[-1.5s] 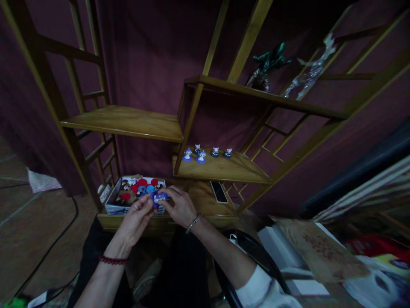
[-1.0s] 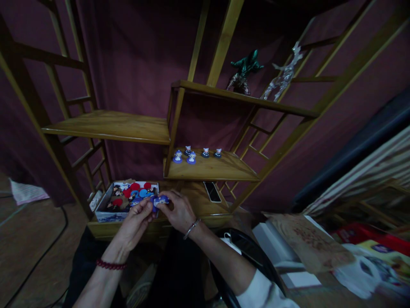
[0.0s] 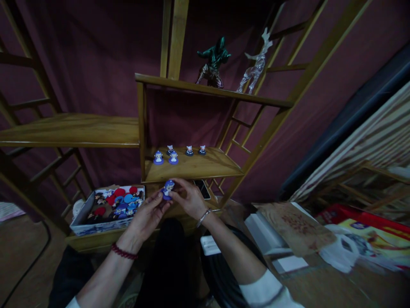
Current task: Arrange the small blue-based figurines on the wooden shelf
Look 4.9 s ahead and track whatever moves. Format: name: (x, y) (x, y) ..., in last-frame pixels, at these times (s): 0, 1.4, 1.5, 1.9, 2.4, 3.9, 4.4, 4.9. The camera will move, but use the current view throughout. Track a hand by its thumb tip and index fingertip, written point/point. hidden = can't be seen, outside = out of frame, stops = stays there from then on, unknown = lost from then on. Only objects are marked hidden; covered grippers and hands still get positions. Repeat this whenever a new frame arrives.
small blue-based figurine: (168, 189) (200, 165) (200, 164) (195, 161) stops
left hand: (165, 195)/(165, 191) (199, 170)/(197, 165) (199, 170)/(197, 164) (192, 169)/(196, 164) (188, 170)/(196, 167) (187, 172)/(193, 168) (185, 171)/(191, 169) (188, 171)/(193, 166)
right hand: (170, 194)/(168, 180) (197, 173)/(199, 160) (197, 172)/(199, 160) (192, 169)/(194, 158) (192, 169)/(191, 162) (193, 166)/(190, 155) (192, 170)/(191, 156) (192, 166)/(192, 157)

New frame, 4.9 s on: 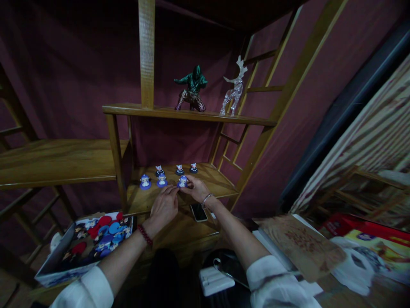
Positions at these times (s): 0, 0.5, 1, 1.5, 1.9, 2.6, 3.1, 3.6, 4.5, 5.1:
left hand: (175, 196)/(181, 189) (184, 198)/(182, 187) stops
right hand: (181, 189)/(180, 178) (181, 184)/(180, 173) (180, 184)/(180, 172) (181, 185)/(180, 174) (183, 184)/(179, 174) (189, 175)/(185, 174) (188, 177)/(181, 176) (187, 177)/(181, 176) (183, 185)/(180, 175) (182, 185)/(180, 174)

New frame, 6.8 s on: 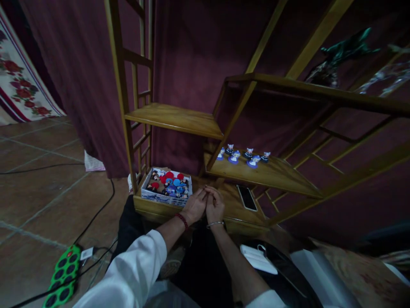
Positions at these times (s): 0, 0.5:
left hand: (207, 200)/(211, 195) (170, 194)/(173, 193)
right hand: (211, 195)/(205, 191) (181, 192)/(176, 189)

